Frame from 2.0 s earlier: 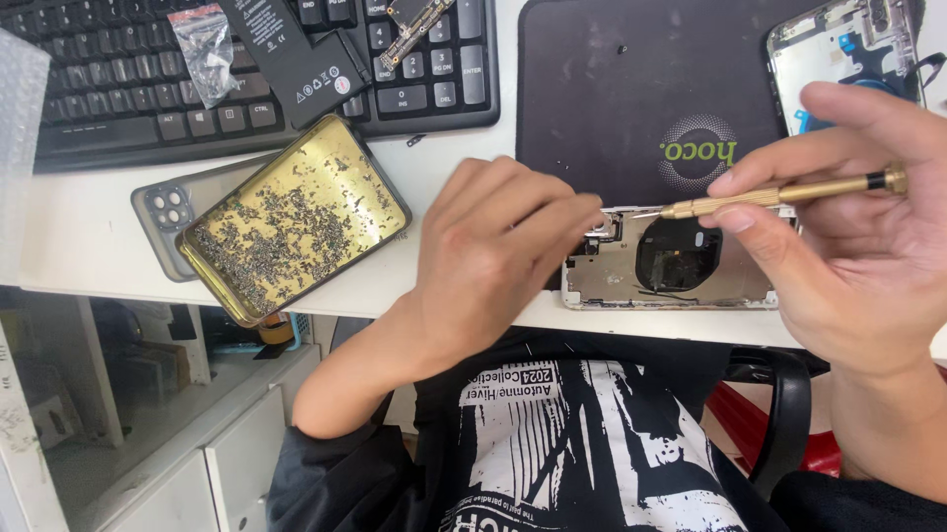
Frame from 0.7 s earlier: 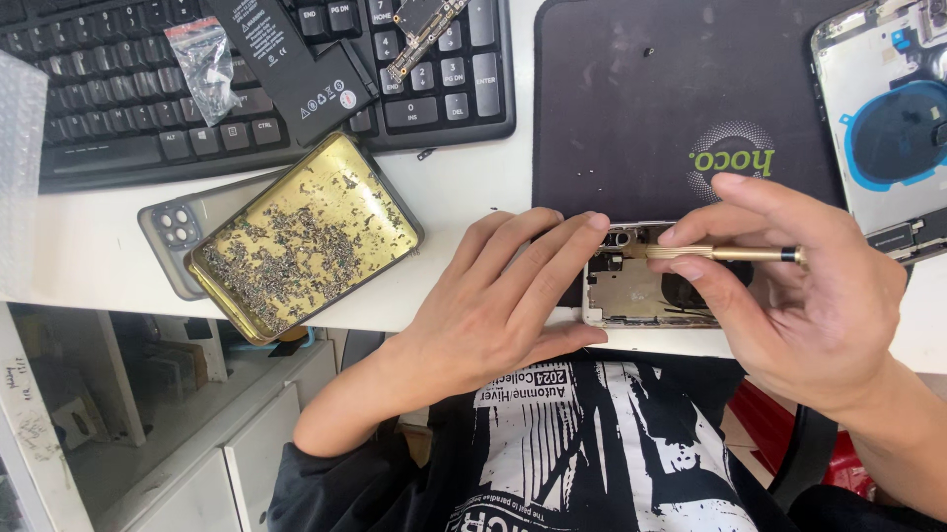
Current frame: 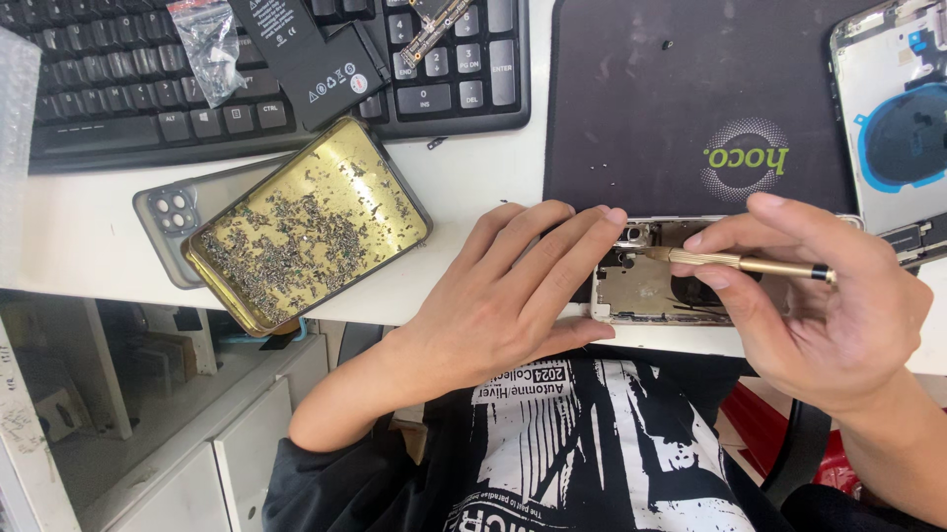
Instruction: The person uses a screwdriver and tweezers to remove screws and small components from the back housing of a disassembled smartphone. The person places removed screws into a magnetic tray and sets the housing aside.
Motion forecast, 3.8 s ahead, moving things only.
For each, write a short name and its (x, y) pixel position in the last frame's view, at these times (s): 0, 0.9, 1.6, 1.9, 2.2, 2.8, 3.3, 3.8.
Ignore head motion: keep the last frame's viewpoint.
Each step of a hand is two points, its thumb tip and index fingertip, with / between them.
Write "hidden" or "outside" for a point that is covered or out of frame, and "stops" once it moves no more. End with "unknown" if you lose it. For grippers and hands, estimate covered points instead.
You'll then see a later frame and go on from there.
gold screwdriver with black band: (732, 262) (755, 261) (774, 261) (786, 258) (882, 273) (946, 318) outside outside
white phone back housing with black coil: (704, 270) (708, 272) (713, 267) (716, 268) (730, 268) (735, 273) (718, 273) (725, 277)
left hand: (607, 338)/(607, 215) (611, 332)/(607, 230) (609, 331)/(608, 226) (610, 335)/(607, 227) (613, 341)/(625, 239) (617, 348)/(628, 230) (613, 331)/(638, 220) (617, 342)/(626, 224)
right hand: (710, 262)/(763, 191) (736, 262)/(786, 188) (761, 261)/(815, 184) (775, 255)/(835, 179) (913, 290)/(939, 226) outside/(943, 342) outside outside

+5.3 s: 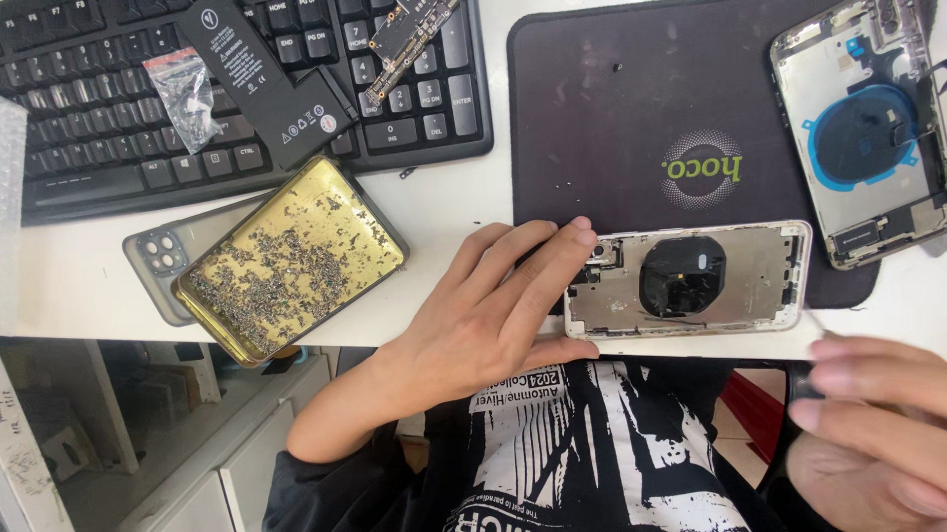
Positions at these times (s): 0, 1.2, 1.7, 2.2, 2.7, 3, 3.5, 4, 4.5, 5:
gold screwdriver with black band: (829, 343) (642, 297) (628, 283) (617, 300) (601, 296) (610, 291) (602, 283) (847, 347) (684, 282) (682, 269)
white phone back housing with black coil: (687, 281) (686, 273) (682, 273) (684, 275) (681, 274) (680, 274) (679, 274) (691, 280) (698, 270) (706, 267)
right hand: (815, 420)/(802, 392) (645, 285)/(633, 259) (623, 276)/(636, 253) (601, 284)/(607, 266) (599, 279)/(608, 261) (595, 276)/(607, 256) (591, 280)/(605, 262) (758, 300)/(765, 272) (654, 296)/(667, 265) (657, 283)/(664, 261)

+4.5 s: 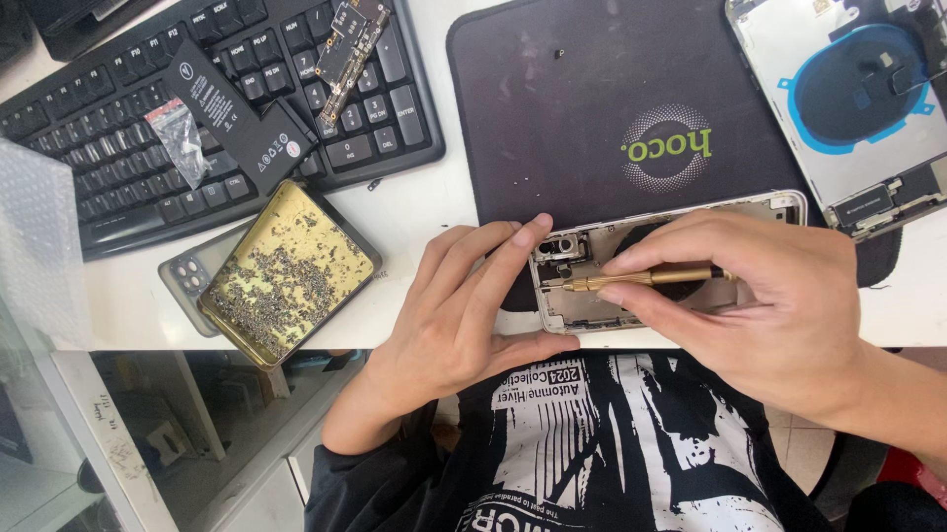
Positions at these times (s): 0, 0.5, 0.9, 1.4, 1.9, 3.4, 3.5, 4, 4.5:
gold screwdriver with black band: (644, 278) (644, 263) (648, 262) (607, 270) (612, 268) (655, 270) (667, 270) (730, 250) (763, 260)
left hand: (576, 351)/(530, 225) (580, 351)/(531, 225) (581, 347)/(535, 225) (576, 349)/(538, 221) (577, 347)/(544, 229) (578, 359)/(527, 220) (576, 357)/(534, 239) (545, 261)/(546, 233) (535, 273)/(521, 200)
right hand: (614, 293)/(623, 261) (620, 279)/(622, 256) (610, 276)/(619, 254) (611, 281)/(611, 268) (609, 278)/(603, 255) (638, 285)/(635, 242) (647, 287)/(643, 243) (711, 263)/(731, 216) (736, 260)/(781, 228)

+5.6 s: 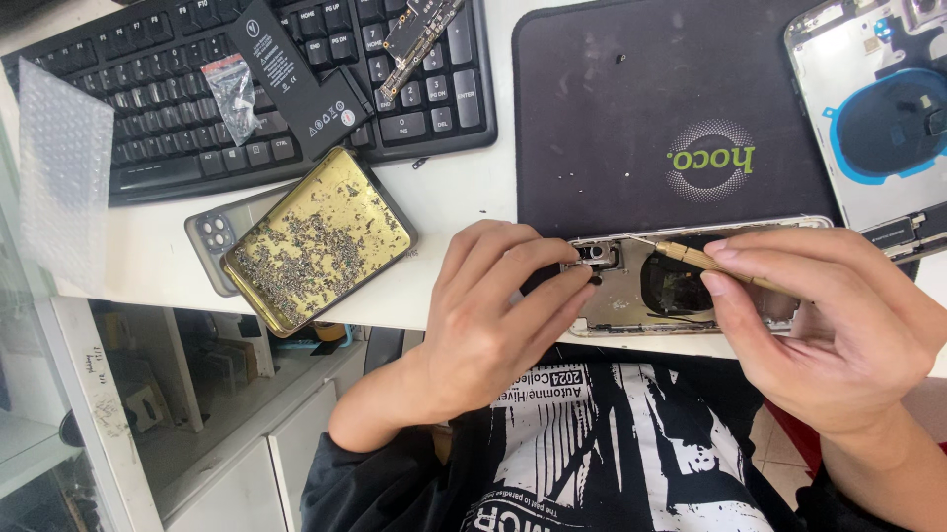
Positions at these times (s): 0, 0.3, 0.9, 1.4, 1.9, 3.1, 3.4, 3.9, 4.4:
gold screwdriver with black band: (725, 267) (729, 283) (679, 263) (667, 242) (689, 267) (617, 330) (607, 329) (624, 334) (604, 332)
left hand: (581, 298)/(579, 271) (586, 351)/(565, 235) (587, 352)/(562, 221) (584, 354)/(560, 224) (587, 346)/(557, 225) (597, 356)/(568, 234) stops
right hand: (715, 267)/(733, 244) (718, 287)/(749, 249) (663, 269)/(693, 198) (671, 239)/(691, 177) (690, 270)/(713, 213) (611, 359)/(609, 359) (603, 369)/(598, 351) (623, 368)/(624, 364) (602, 367)/(598, 357)

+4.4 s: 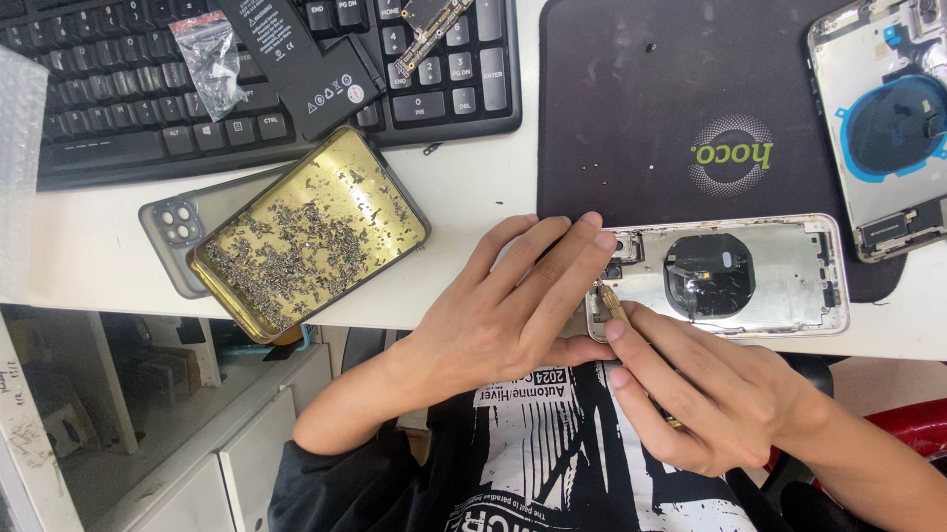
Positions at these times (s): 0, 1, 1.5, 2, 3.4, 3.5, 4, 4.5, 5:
gold screwdriver with black band: (629, 334) (628, 336) (632, 334) (621, 338) (662, 313) (664, 318) (666, 319) (684, 292) (703, 319)
white phone back housing with black coil: (715, 276) (721, 279) (727, 278) (726, 281) (728, 266) (731, 267) (738, 265) (733, 264) (728, 262)
right hand: (625, 369)/(627, 359) (629, 364)/(628, 357) (635, 365)/(643, 362) (619, 378)/(617, 357) (677, 340)/(684, 326) (678, 341)/(686, 323) (680, 344)/(690, 322) (710, 298)/(712, 279) (731, 356)/(766, 305)

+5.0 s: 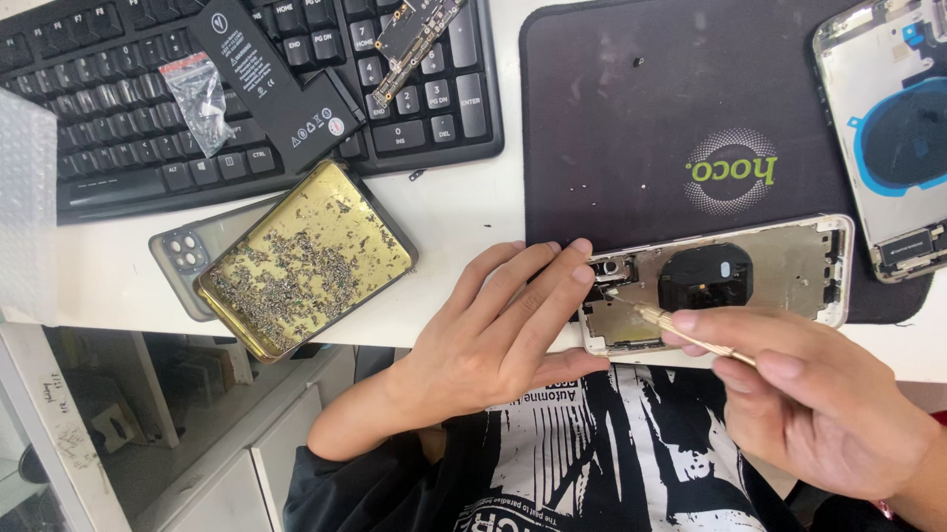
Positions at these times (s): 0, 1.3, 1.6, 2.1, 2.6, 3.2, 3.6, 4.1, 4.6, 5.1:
gold screwdriver with black band: (695, 338) outside outside outside outside hidden hidden hidden hidden hidden
gold screwdriver with red band: hidden outside outside outside (908, 230) (681, 298) (675, 286) (650, 295) (590, 286) hidden
white phone back housing with black coil: (713, 285) (716, 283) (719, 284) (715, 288) (721, 299) (681, 289) (676, 279) (674, 282) (663, 290) (565, 334)
left hand: (603, 365)/(579, 259) (601, 355)/(580, 238) (601, 358)/(582, 239) (601, 362)/(582, 246) (602, 364)/(588, 252) (587, 361)/(563, 256) (587, 355)/(564, 249) (589, 359)/(565, 252) (579, 360)/(548, 238) (576, 375)/(539, 236)
right hand: (721, 380)/(750, 334) outside outside outside outside (629, 301)/(674, 236) (641, 291)/(653, 225) (608, 303)/(603, 266) (609, 347)/(589, 306) (578, 330)/(562, 288)

